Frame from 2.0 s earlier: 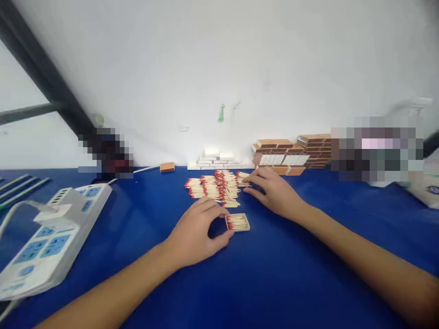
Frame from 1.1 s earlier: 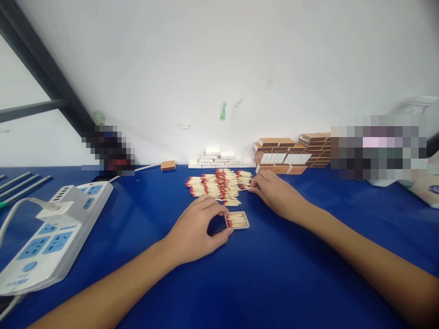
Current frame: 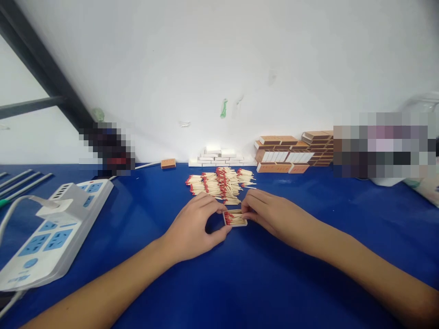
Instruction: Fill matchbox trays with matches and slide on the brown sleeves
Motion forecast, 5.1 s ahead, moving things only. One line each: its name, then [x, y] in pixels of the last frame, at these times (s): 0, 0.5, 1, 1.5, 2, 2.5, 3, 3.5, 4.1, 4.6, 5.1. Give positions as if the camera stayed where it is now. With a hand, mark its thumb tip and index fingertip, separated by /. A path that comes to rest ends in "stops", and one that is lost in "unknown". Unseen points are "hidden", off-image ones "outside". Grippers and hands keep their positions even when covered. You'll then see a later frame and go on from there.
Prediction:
right hand: [246, 212]/[249, 216] [239, 221]/[242, 222] [243, 214]/[242, 218] [242, 213]/[242, 217] [242, 212]/[243, 216] [242, 215]/[240, 220] [243, 210]/[242, 213] [244, 212]/[243, 215] [242, 213]/[243, 218] [243, 212]/[240, 216] [237, 222]/[240, 225]

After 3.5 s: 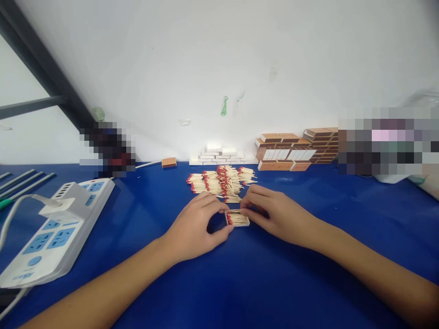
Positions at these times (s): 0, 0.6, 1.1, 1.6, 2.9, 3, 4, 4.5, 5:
white matchbox tray: [237, 218] [237, 218] [238, 218] [236, 219] [238, 220] [238, 218] [234, 205] stops
brown matchbox sleeve: [316, 131] [316, 131] [316, 131] [316, 131] [316, 132] [316, 130] [263, 202] [254, 204] [250, 202]
left hand: [232, 225]/[231, 215] [232, 226]/[231, 215] [232, 226]/[231, 215] [233, 227]/[233, 217] [232, 226]/[231, 220] [233, 226]/[231, 218] [228, 214]/[227, 203] [226, 214]/[225, 200] [230, 215]/[227, 200]
right hand: [246, 211]/[245, 213] [243, 212]/[245, 216] [245, 211]/[242, 214] [238, 220]/[241, 223] [305, 136]/[322, 134] [308, 134]/[326, 129] [264, 211]/[256, 188] [257, 214]/[254, 202] [253, 212]/[249, 198]

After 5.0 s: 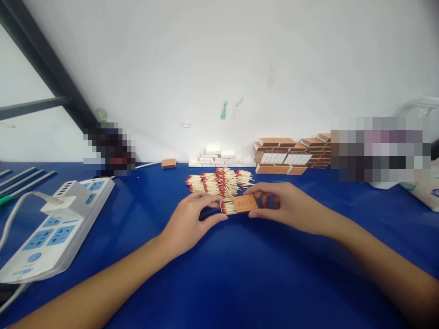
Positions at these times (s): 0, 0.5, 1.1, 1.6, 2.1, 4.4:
brown matchbox sleeve: [245, 204] [236, 211] [170, 156] [168, 160] stops
brown matchbox sleeve: [325, 136] [325, 136] [325, 136] [325, 136] [325, 136] [285, 184]
left hand: [226, 216]/[224, 202] [233, 227]/[230, 208] [166, 159]/[162, 156] [165, 162]/[159, 157] [176, 161]/[159, 151] [201, 194]/[199, 191]
right hand: [249, 214]/[245, 200] [237, 224]/[228, 198] [247, 207]/[241, 201] [247, 208]/[244, 206] [248, 208]/[245, 206] [276, 184]/[295, 184]

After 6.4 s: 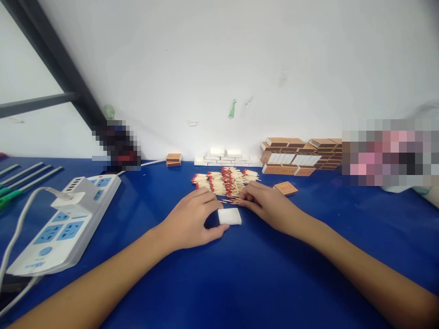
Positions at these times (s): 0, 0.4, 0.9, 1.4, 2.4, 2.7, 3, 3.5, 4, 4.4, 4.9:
bunch of red-tipped matches: [234, 201] [234, 201] [243, 199] [231, 216] [228, 218] hidden hidden hidden hidden hidden hidden
bunch of red-tipped matches: hidden hidden hidden hidden hidden [241, 203] [241, 205] [231, 219] hidden hidden hidden
right hand: [240, 201]/[244, 203] [242, 201]/[245, 204] [249, 197]/[252, 202] [241, 215]/[240, 213] [238, 217]/[237, 223] [250, 202]/[248, 203] [247, 203]/[248, 206] [238, 214]/[239, 219] [237, 200]/[240, 202] [238, 202]/[242, 202] [242, 203]/[244, 207]

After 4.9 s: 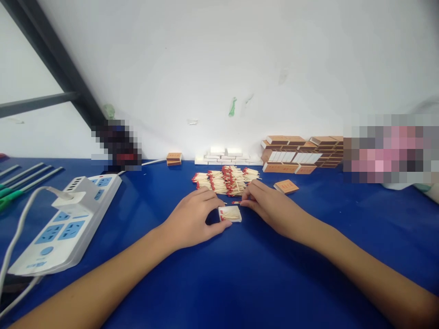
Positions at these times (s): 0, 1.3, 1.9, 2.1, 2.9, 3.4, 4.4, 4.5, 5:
bunch of red-tipped matches: [237, 203] [231, 215] [231, 216] [230, 216] [232, 213] hidden hidden hidden hidden
right hand: [242, 201]/[245, 205] [234, 215]/[236, 215] [237, 215]/[235, 218] [238, 214]/[236, 218] [242, 210]/[238, 212] [259, 184]/[258, 184] [241, 210]/[237, 212] [242, 209]/[239, 213] [240, 213]/[239, 218]

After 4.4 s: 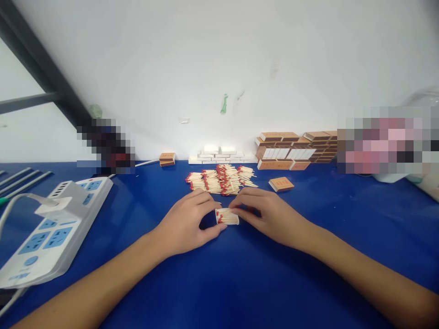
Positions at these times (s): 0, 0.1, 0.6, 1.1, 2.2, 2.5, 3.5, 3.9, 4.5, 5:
bunch of red-tipped matches: hidden hidden hidden hidden [244, 185] [243, 186] [245, 188] [246, 190] [244, 189] [224, 213]
right hand: [234, 211]/[230, 213] [235, 210]/[233, 213] [233, 214]/[233, 219] [242, 197]/[245, 203] [245, 185]/[249, 187] [246, 187]/[251, 188] [249, 190]/[256, 194] [249, 191]/[256, 198] [250, 190]/[254, 197] [230, 211]/[232, 219]

